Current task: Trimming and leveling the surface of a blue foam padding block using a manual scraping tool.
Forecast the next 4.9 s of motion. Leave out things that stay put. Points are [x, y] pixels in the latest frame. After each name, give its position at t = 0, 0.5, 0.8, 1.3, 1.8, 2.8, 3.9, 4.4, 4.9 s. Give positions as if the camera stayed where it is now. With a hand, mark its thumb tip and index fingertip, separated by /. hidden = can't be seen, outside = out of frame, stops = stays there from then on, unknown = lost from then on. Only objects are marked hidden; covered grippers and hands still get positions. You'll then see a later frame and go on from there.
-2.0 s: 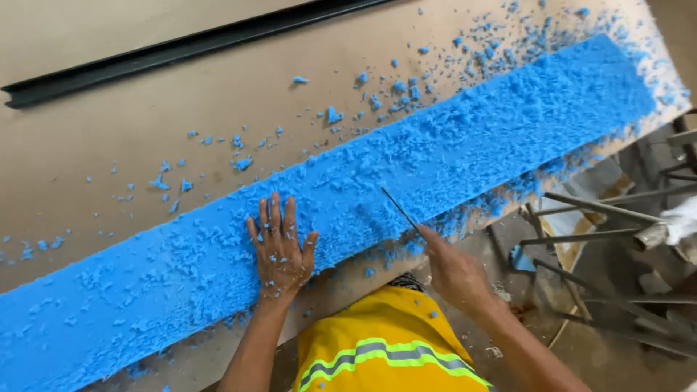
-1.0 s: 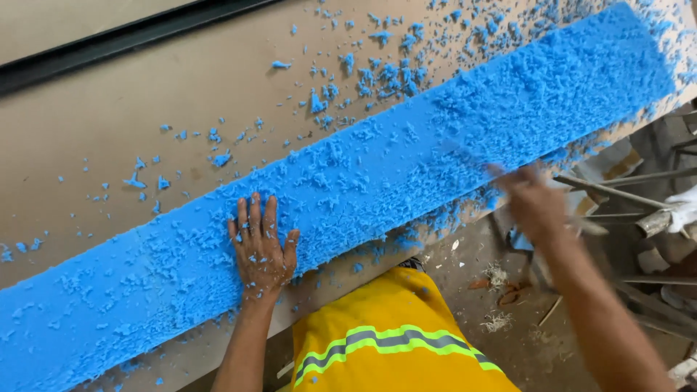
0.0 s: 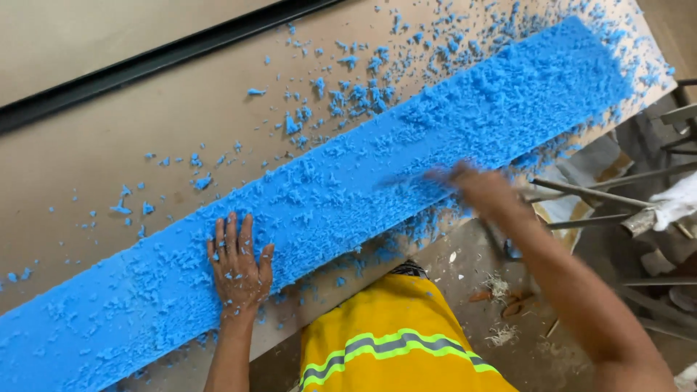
serrated metal scraping blade: [452, 180] [540, 147] [501, 156] [598, 153] [435, 220] [357, 279] [238, 329] [374, 259] [335, 264]
left hand: [272, 245]/[250, 217] [271, 242]/[248, 214] [270, 244]/[250, 216] [271, 244]/[251, 217] [231, 302]/[219, 261] [145, 330]/[122, 293] [141, 334]/[119, 296] [147, 326]/[126, 292] [149, 325]/[128, 290]
right hand: [423, 174]/[442, 184] [544, 156]/[522, 132] [492, 145]/[484, 161] [587, 167]/[594, 144] [428, 220]/[435, 199] [351, 275]/[356, 246] [247, 354]/[232, 328] [374, 263]/[362, 238] [347, 274]/[315, 252]

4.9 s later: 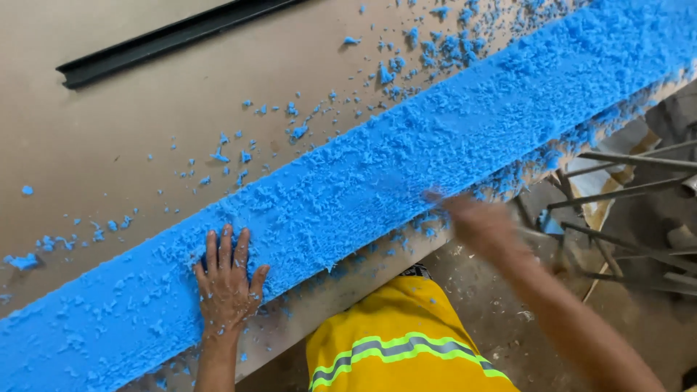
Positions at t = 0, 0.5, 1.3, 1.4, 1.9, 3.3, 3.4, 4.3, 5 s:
serrated metal scraping blade: [449, 203] [446, 197] [528, 187] [490, 199] [559, 156] [447, 154] [446, 155] [444, 156] [468, 202]
left hand: [267, 264]/[245, 229] [263, 265]/[243, 231] [267, 260]/[247, 229] [268, 259]/[248, 228] [267, 261]/[247, 229] [374, 232]/[381, 200] [401, 236]/[407, 196] [242, 249]/[207, 228] [260, 244]/[209, 222]
right hand: [462, 211]/[427, 191] [451, 213]/[415, 187] [523, 198]/[514, 192] [494, 215]/[492, 186] [556, 157]/[566, 167] [443, 165]/[438, 169] [441, 165]/[436, 170] [441, 162]/[435, 173] [472, 211]/[457, 190]

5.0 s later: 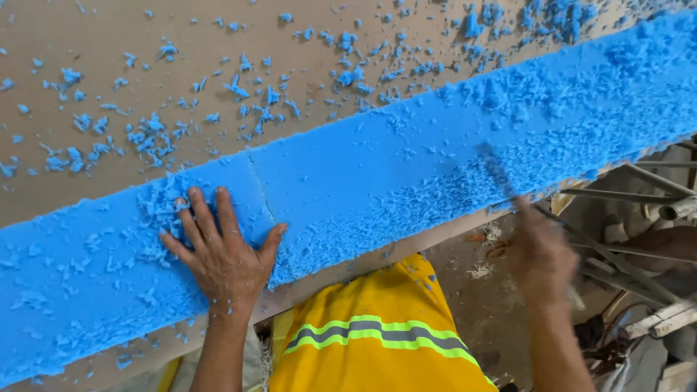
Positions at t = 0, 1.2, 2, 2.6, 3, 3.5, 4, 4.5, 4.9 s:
serrated metal scraping blade: [528, 216] [600, 184] [647, 169] [649, 151] outside [572, 174] [416, 237] [286, 305] [284, 309]
left hand: [285, 225]/[220, 187] [282, 222]/[222, 188] [278, 216]/[216, 188] [277, 217]/[217, 189] [278, 220]/[219, 193] [280, 220]/[229, 188] [245, 233]/[231, 203] [211, 264]/[193, 223] [186, 278]/[185, 226]
right hand: [529, 226]/[521, 200] [603, 198]/[592, 164] [645, 173]/[638, 148] [641, 144]/[624, 127] [687, 174]/outside [573, 166]/[578, 148] [404, 232]/[412, 202] [276, 314]/[283, 277] [275, 321]/[276, 285]

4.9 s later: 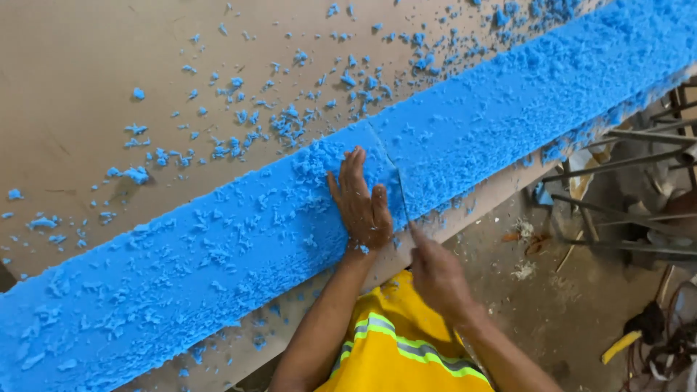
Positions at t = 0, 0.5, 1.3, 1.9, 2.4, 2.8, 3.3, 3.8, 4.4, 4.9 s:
serrated metal scraping blade: [418, 240] [413, 221] [430, 211] [494, 196] [438, 212] [439, 205] [545, 148] [545, 152] [504, 158] [515, 252]
left hand: [376, 181]/[363, 149] [330, 222]/[311, 196] [325, 222]/[305, 198] [328, 222]/[309, 198] [327, 223]/[308, 199] [330, 225]/[308, 200] [332, 221]/[311, 196] [335, 219]/[314, 196] [331, 222]/[311, 197] [352, 213]/[344, 182]
right hand: [412, 252]/[406, 221] [402, 231]/[403, 221] [418, 210]/[419, 213] [484, 198]/[481, 192] [426, 209]/[429, 217] [424, 208]/[431, 207] [534, 145]/[531, 153] [537, 149]/[532, 147] [514, 160]/[510, 150] [517, 248]/[515, 240]

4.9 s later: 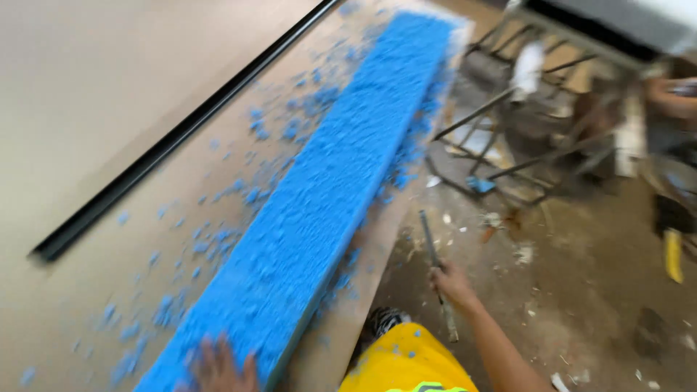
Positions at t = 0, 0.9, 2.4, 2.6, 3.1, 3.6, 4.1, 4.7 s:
serrated metal scraping blade: [438, 272] [361, 220] [407, 139] [373, 177] [416, 101] [470, 95] [440, 275] [446, 319]
left hand: [256, 350]/[230, 330] [275, 294]/[245, 282] [276, 295]/[245, 283] [276, 295]/[245, 282] [275, 297]/[246, 284] [270, 300]/[243, 289] [268, 302]/[238, 292] [308, 314]/[277, 288]
right hand: [434, 268]/[432, 261] [364, 220]/[360, 217] [397, 144]/[399, 147] [371, 171]/[369, 176] [404, 112]/[411, 116] [461, 94]/[461, 98] [436, 273]/[435, 274] [449, 339]/[443, 339]

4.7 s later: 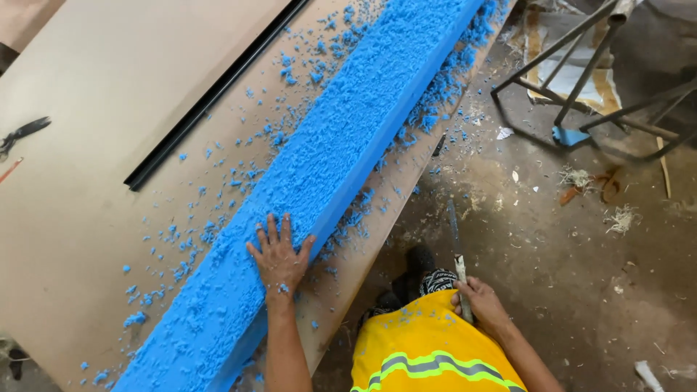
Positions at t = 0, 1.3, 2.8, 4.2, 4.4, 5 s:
serrated metal scraping blade: [458, 261] [447, 55] [376, 177] [444, 83] [370, 168] [473, 25]
left hand: [312, 238]/[286, 214] [346, 147]/[318, 140] [296, 219]/[270, 213] [287, 228]/[273, 214] stops
right hand: [457, 281]/[454, 281] [443, 93]/[443, 91] [391, 176]/[378, 160] [440, 99]/[430, 94] [387, 157]/[370, 155] [470, 40]/[475, 42]

